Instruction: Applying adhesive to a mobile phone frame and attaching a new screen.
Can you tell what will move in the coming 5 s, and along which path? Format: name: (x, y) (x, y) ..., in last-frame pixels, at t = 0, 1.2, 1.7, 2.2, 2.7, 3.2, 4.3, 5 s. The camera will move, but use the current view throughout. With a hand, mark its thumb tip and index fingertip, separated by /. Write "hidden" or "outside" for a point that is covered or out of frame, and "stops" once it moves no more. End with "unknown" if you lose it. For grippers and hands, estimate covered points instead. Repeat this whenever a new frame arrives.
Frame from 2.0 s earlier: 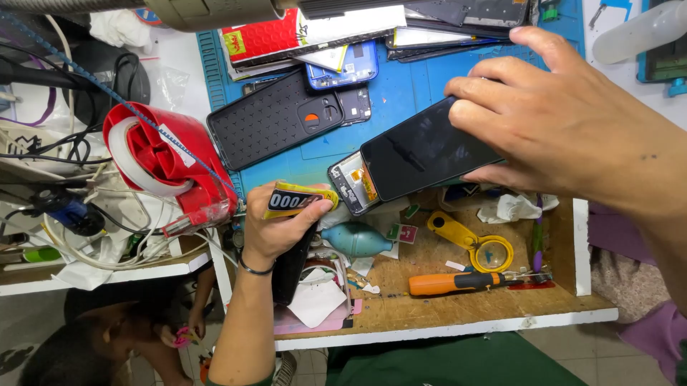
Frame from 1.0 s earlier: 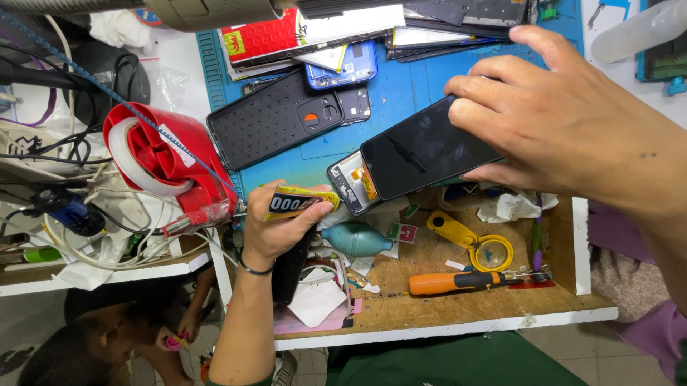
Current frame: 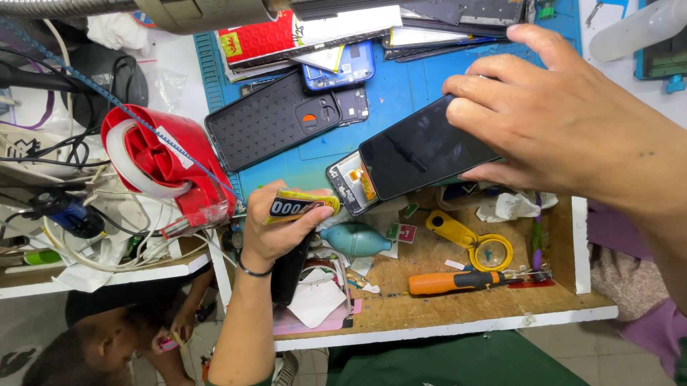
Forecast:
yellow T-7000 glue tube: (301, 206) (305, 211) (308, 214) (313, 217) (315, 217) (315, 216) (298, 208) (248, 211)
left hand: (330, 208)/(324, 201) (333, 214)/(331, 209) (338, 217)/(334, 215) (344, 220)/(342, 213) (345, 220)/(343, 213) (345, 220)/(343, 210) (328, 212)/(319, 219) (261, 215)/(264, 217)

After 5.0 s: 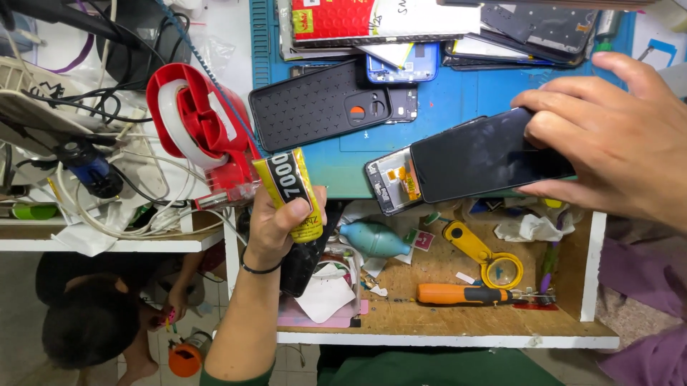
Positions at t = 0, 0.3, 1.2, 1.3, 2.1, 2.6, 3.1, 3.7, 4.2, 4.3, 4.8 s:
yellow T-7000 glue tube: (292, 194) (295, 198) (292, 200) (291, 199) (300, 186) (303, 176) (320, 186) (378, 288) (375, 297) stops
black phone screen panel: (492, 155) (495, 157) (488, 159) (489, 161) (481, 161) (478, 156) (484, 157) (481, 163) stops
left hand: (307, 201)/(305, 202) (309, 204)/(311, 208) (305, 207)/(317, 222) (302, 205)/(318, 225) (307, 190)/(323, 213) (303, 179)/(321, 208) (331, 188)/(342, 211) (383, 298)/(354, 296) (377, 290)/(342, 287) (375, 290)/(340, 289) (344, 254)/(361, 239)
right hand: (524, 188)/(546, 136) (525, 196)/(547, 139) (517, 191)/(539, 148) (518, 194)/(541, 149) (512, 188)/(538, 149) (509, 184)/(527, 146) (511, 187)/(529, 143) (507, 195)/(530, 146) stops

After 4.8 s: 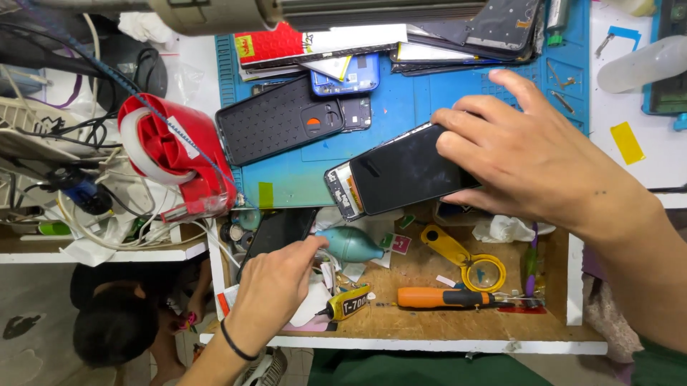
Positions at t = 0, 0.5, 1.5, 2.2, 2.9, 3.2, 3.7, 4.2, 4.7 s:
black phone screen panel: (418, 168) (422, 159) (421, 162) (421, 167) (418, 169) (409, 167) (414, 154) (404, 135) (386, 125)
left hand: (306, 260)/(323, 245) (314, 213)/(316, 208) (309, 234)/(323, 230) (280, 251)/(293, 240) (282, 234)/(286, 219) (368, 233)/(339, 155) (406, 202)/(388, 85) (395, 192)/(362, 79) (389, 184)/(335, 76)
right hand: (447, 199)/(457, 151) (447, 187)/(461, 149) (453, 191)/(460, 145) (452, 198)/(461, 148) (451, 200)/(462, 151) (439, 198)/(450, 148) (427, 186)/(426, 134) (427, 193)/(460, 112) (395, 243)/(361, 247)

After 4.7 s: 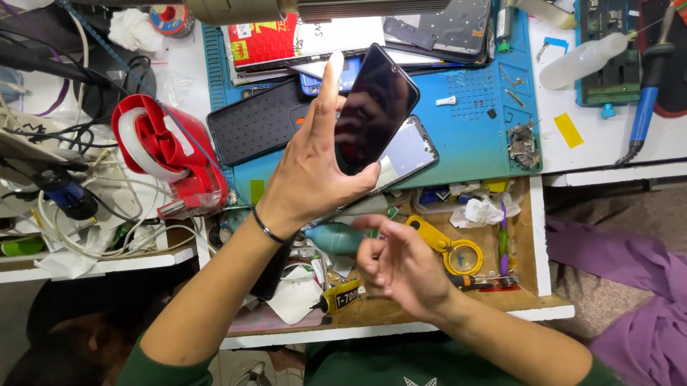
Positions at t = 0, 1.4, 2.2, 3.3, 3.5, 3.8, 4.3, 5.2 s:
black phone screen panel: (375, 109) (354, 120) (362, 132) (369, 150) (367, 152) (369, 158) stops
left hand: (378, 165)/(330, 65) (367, 175)/(304, 82) (368, 182)/(321, 99) (373, 190)/(328, 108) (373, 195)/(326, 106) (300, 172)/(289, 137) (267, 195)/(281, 179) (286, 204)/(287, 180)
right hand: (385, 222)/(354, 230) (379, 198)/(348, 201) (389, 198)/(356, 197) (379, 155)/(384, 150) (378, 159)/(376, 152) (393, 169)/(370, 156) (401, 183)/(369, 157) (401, 183)/(368, 157)

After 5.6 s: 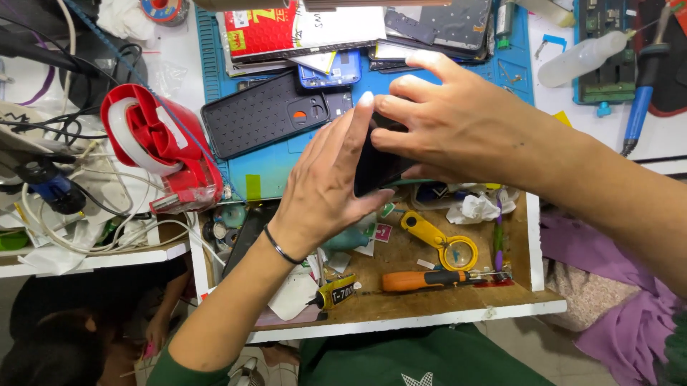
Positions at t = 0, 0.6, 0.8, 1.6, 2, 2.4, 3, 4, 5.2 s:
black phone screen panel: (389, 152) (396, 127) (395, 123) (381, 122) (381, 123) (383, 118) stops
teal rubber air blower: (343, 236) (343, 236) (343, 236) (332, 237) (335, 236) (433, 239) (586, 125) (462, 90) (457, 89)
left hand: (392, 195)/(365, 104) (390, 173)/(357, 83) (388, 172)/(354, 80) (386, 173)/(334, 82) (383, 175)/(333, 80) (389, 168)/(335, 76) (390, 166)/(332, 69) stops
right hand: (410, 178)/(388, 138) (447, 217)/(462, 214) (355, 274)/(355, 262) (345, 259)/(344, 231) (355, 254)/(342, 223) (458, 252)/(439, 215) (645, 104)/(591, 77) (451, 79)/(464, 89) (450, 83)/(451, 70)

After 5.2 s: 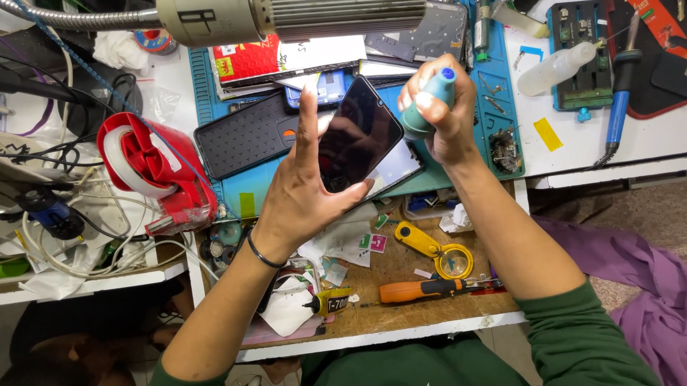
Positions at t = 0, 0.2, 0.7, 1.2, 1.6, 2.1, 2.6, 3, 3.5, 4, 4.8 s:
right hand: (419, 102)/(422, 89) (412, 99)/(429, 104) (419, 96)/(420, 84) (411, 96)/(426, 100) (410, 95)/(422, 91) (407, 96)/(417, 95) (411, 93)/(419, 85) (412, 99)/(414, 84) (410, 96)/(424, 96) (410, 96)/(417, 95) (416, 97)/(430, 92)

